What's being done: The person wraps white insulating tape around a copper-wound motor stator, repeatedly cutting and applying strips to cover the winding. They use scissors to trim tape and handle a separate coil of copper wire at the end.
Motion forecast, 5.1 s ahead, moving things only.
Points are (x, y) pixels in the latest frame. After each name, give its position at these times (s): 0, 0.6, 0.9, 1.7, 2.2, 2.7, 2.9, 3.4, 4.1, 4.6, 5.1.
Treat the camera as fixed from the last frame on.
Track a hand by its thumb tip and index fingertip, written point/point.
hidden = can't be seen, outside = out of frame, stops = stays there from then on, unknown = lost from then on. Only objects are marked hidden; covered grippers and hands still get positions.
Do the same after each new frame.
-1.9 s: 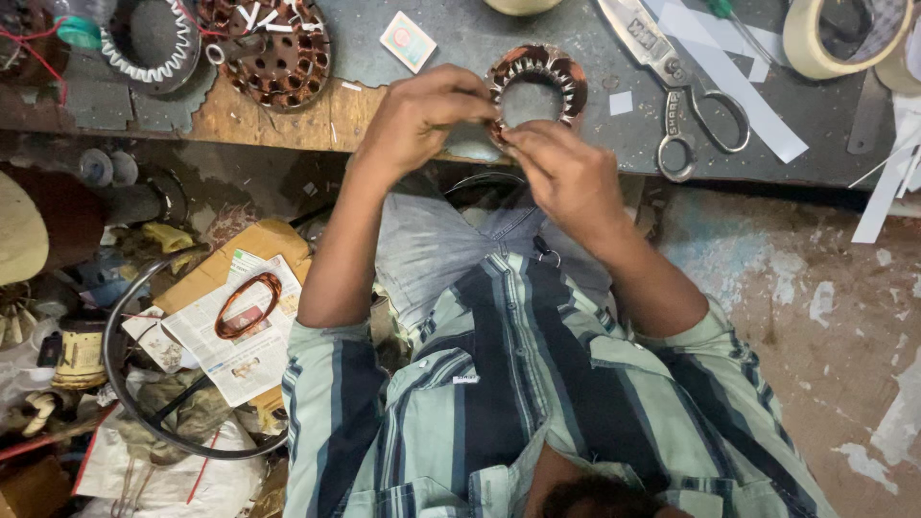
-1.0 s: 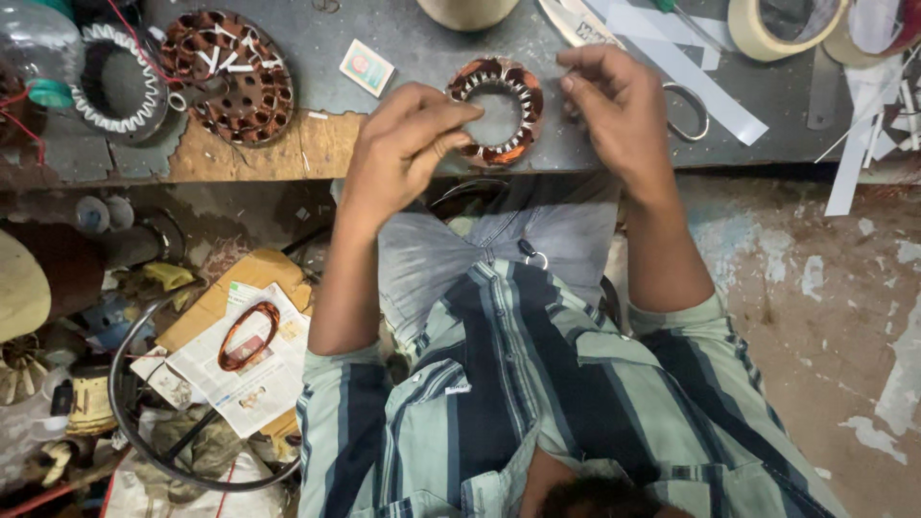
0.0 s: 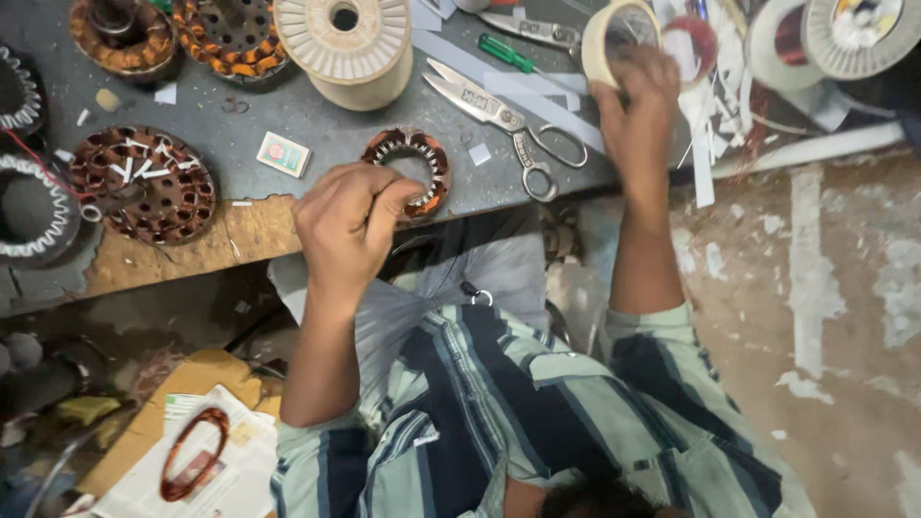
small copper-wound stator ring: (406, 173) (384, 187) stops
cream masking tape roll: (622, 46) (503, 142) (495, 162) (494, 151) (494, 161) (648, 374) (670, 382) (606, 103) stops
strip of masking tape: hidden hidden hidden hidden hidden hidden hidden (417, 234) (403, 202) (380, 122) (388, 151)
left hand: (416, 175)/(399, 177) (485, 203)/(441, 122) (471, 214)/(439, 151) (469, 228)/(459, 196) (419, 191)/(358, 150) (405, 452)/(373, 447) (421, 458)/(418, 460) (370, 259)/(320, 216) (372, 186)/(315, 144) (365, 160)/(329, 117) (376, 158)/(354, 125)
right hand: (598, 90)/(607, 68) (528, 198)/(520, 178) (495, 228)/(506, 188) (484, 218)/(497, 193) (506, 200)/(500, 167) (582, 374)/(584, 345) (607, 328)/(610, 308) (573, 102)/(580, 85) (413, 179)/(413, 170) (411, 136)/(416, 93) (401, 132)/(408, 122)

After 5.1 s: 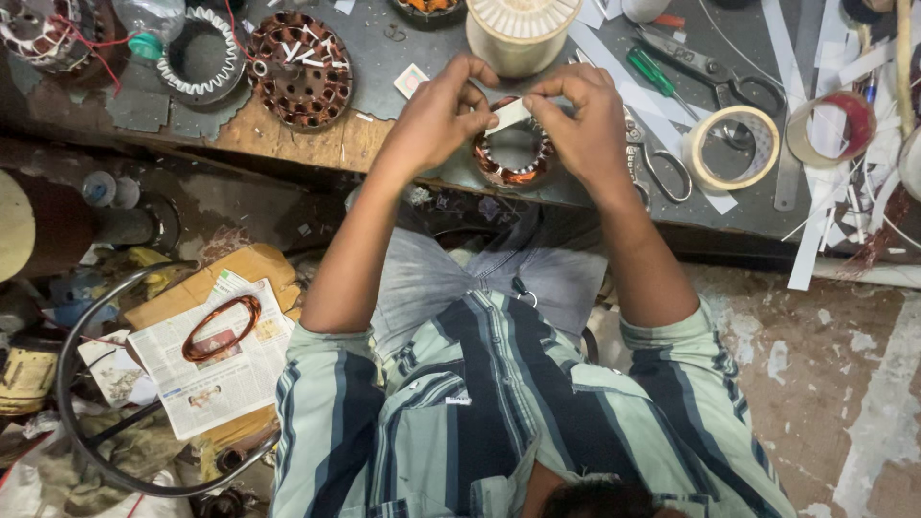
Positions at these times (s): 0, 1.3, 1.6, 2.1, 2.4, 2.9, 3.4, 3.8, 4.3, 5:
strip of masking tape: (508, 117) (510, 103) (510, 104) (499, 94) (504, 98) (499, 101) (500, 100) (502, 99) (503, 97) (505, 106)
left hand: (494, 120)/(488, 82) (496, 103)/(495, 91) (495, 102)/(494, 94) (495, 104)/(488, 85) (492, 105)/(491, 88) (479, 110)/(483, 98) (492, 121)/(496, 92) (499, 110)/(500, 107) (490, 116)/(481, 114) (482, 109)/(480, 104)
right hand: (529, 103)/(538, 97) (527, 103)/(533, 94) (518, 109)/(529, 90) (510, 100)/(511, 84) (515, 100)/(514, 86) (512, 104)/(518, 90) (517, 104)/(513, 88) (516, 103)/(515, 88) (514, 109)/(531, 112) (548, 196)/(557, 162)

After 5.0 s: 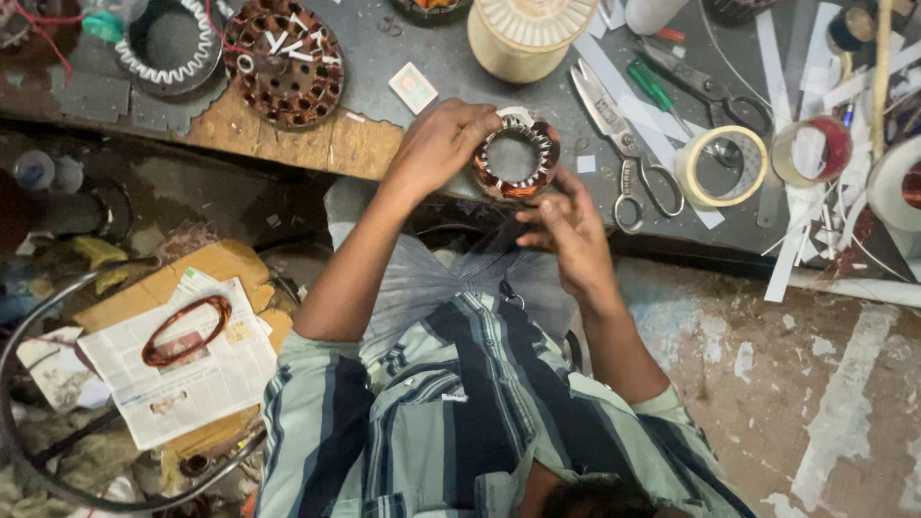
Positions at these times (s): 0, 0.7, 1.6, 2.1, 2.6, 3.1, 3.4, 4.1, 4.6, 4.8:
small copper-wound stator ring: (515, 154) (535, 166) (553, 157) (553, 157) (553, 157) (553, 157) (553, 157) (541, 162) (532, 162) (529, 165)
cream masking tape roll: (722, 165) (722, 165) (637, 161) (684, 176) (700, 439) (719, 145) (704, 144) stops
strip of masking tape: (514, 115) (507, 141) (519, 144) (529, 147) (529, 147) (529, 147) hidden hidden hidden hidden
strip of masking tape: hidden hidden hidden hidden hidden (566, 224) (555, 146) (544, 128) stops
left hand: (493, 117)/(488, 111) (511, 146)/(497, 143) (561, 183)/(567, 115) (547, 215)/(517, 158) (445, 443)/(453, 434) (491, 230)/(487, 174) (516, 141)/(510, 96) (528, 125)/(527, 92) (534, 121)/(526, 116) (535, 123)/(532, 117)
right hand: (550, 205)/(558, 172) (598, 151)/(599, 133) (626, 204)/(629, 193) (643, 201)/(657, 190) (675, 406)/(694, 396) (687, 156)/(698, 144) (577, 152)/(585, 133) (568, 134)/(576, 128) stops

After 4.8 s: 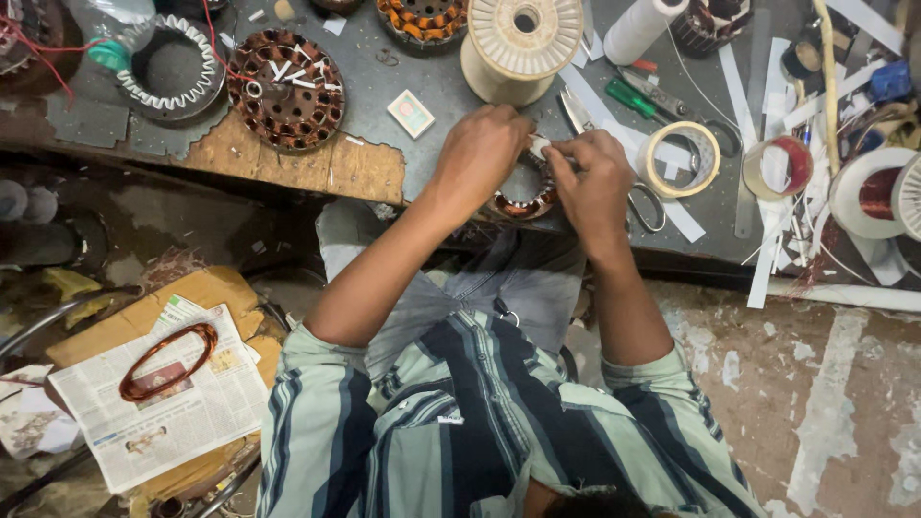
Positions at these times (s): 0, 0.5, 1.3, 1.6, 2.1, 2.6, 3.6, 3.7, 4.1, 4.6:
small copper-wound stator ring: (521, 181) (517, 182) (519, 185) (519, 184) (524, 178) (529, 180) (526, 177) (548, 174) stops
cream masking tape roll: (679, 160) (679, 160) (679, 160) (679, 160) (679, 160) (679, 160) (679, 160) (697, 150) (655, 166) (654, 185)
strip of masking tape: (538, 145) (535, 146) (521, 145) (524, 144) (530, 141) (536, 138) (532, 210) (542, 210) stops
left hand: (524, 141)/(521, 135) (527, 141)/(524, 132) (517, 135)/(521, 124) (514, 147)/(514, 144) (516, 148)/(515, 143) (509, 146)/(509, 143) (482, 227)/(489, 208) (474, 221)/(471, 216) (579, 219)/(565, 204) (560, 185)/(539, 129)
right hand: (549, 151)/(558, 145) (542, 152)/(550, 143) (536, 147)/(544, 133) (541, 146)/(543, 131) (544, 148)/(552, 140) (538, 147)/(551, 150) (590, 147)/(577, 138) (633, 168)/(644, 148) (643, 206)/(653, 195) (625, 227)/(634, 208)

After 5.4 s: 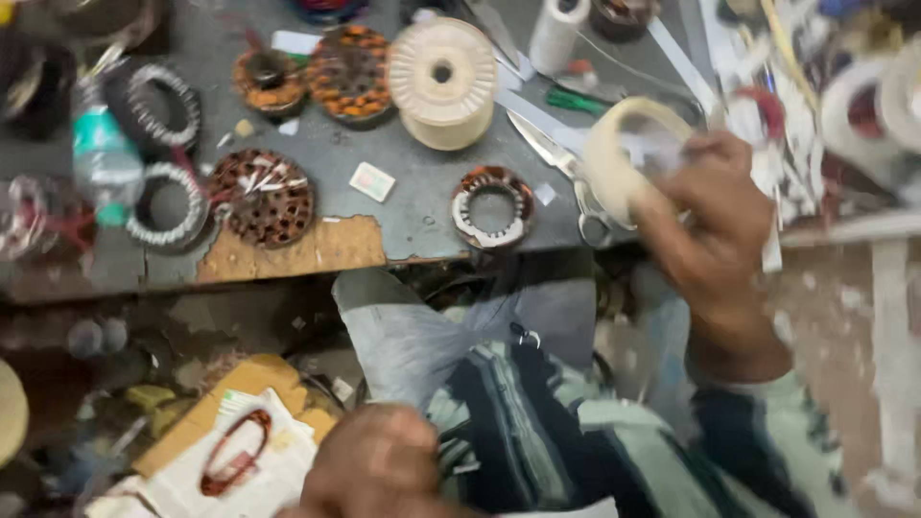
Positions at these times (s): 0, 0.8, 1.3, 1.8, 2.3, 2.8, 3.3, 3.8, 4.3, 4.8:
small copper-wound stator ring: (492, 207) (492, 207) (467, 191) (462, 193) (463, 197) (470, 195) (469, 191) (478, 194) (477, 192) (481, 186)
cream masking tape roll: (642, 161) (632, 134) stops
strip of masking tape: (497, 237) (497, 237) (481, 218) (477, 219) (478, 221) (483, 221) (481, 219) (488, 220) (488, 221) (494, 215)
strip of masking tape: (568, 509) (467, 160) (469, 154) stops
left hand: (462, 509)/(438, 480) (443, 164)/(417, 137) (451, 163)/(430, 127) (456, 153)/(452, 139) (459, 153)/(457, 150) (461, 153)/(452, 129) (451, 172)/(459, 154) (466, 168)/(465, 158) (456, 166)/(456, 161) (444, 151)/(440, 148)
right hand: (650, 226)/(664, 212) (498, 168)/(504, 159) (492, 156)/(502, 149) (488, 159)/(493, 151) (487, 158)/(497, 151) (476, 151)/(479, 137) (484, 157)/(485, 145) (484, 154)/(485, 142) (487, 156)/(493, 152) (537, 201)/(534, 178)

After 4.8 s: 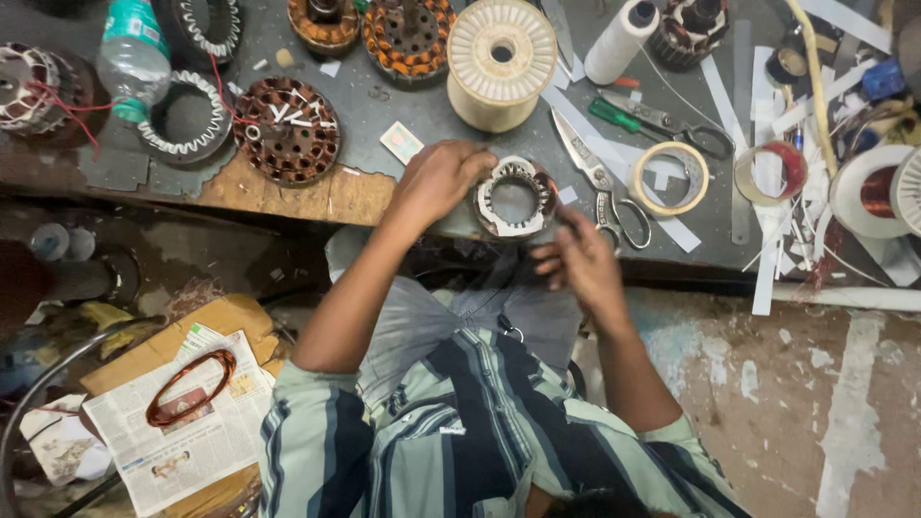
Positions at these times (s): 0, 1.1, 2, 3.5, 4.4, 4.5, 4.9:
cream masking tape roll: (668, 178) (622, 184) (707, 364) (650, 177) stops
strip of masking tape: hidden hidden (583, 450) (505, 172) (508, 168) (508, 171) (519, 172)
left hand: (490, 158)/(483, 154) (563, 220)/(572, 167) (487, 411)/(464, 357) (477, 172)/(460, 141) (495, 167)/(487, 162) (495, 168)/(491, 150) (503, 170)/(498, 164)
right hand: (563, 224)/(562, 203) (623, 213)/(626, 201) (659, 417)/(665, 399) (536, 174)/(539, 171) (528, 174)/(534, 169) (526, 175)/(533, 169) (520, 179)/(533, 153)

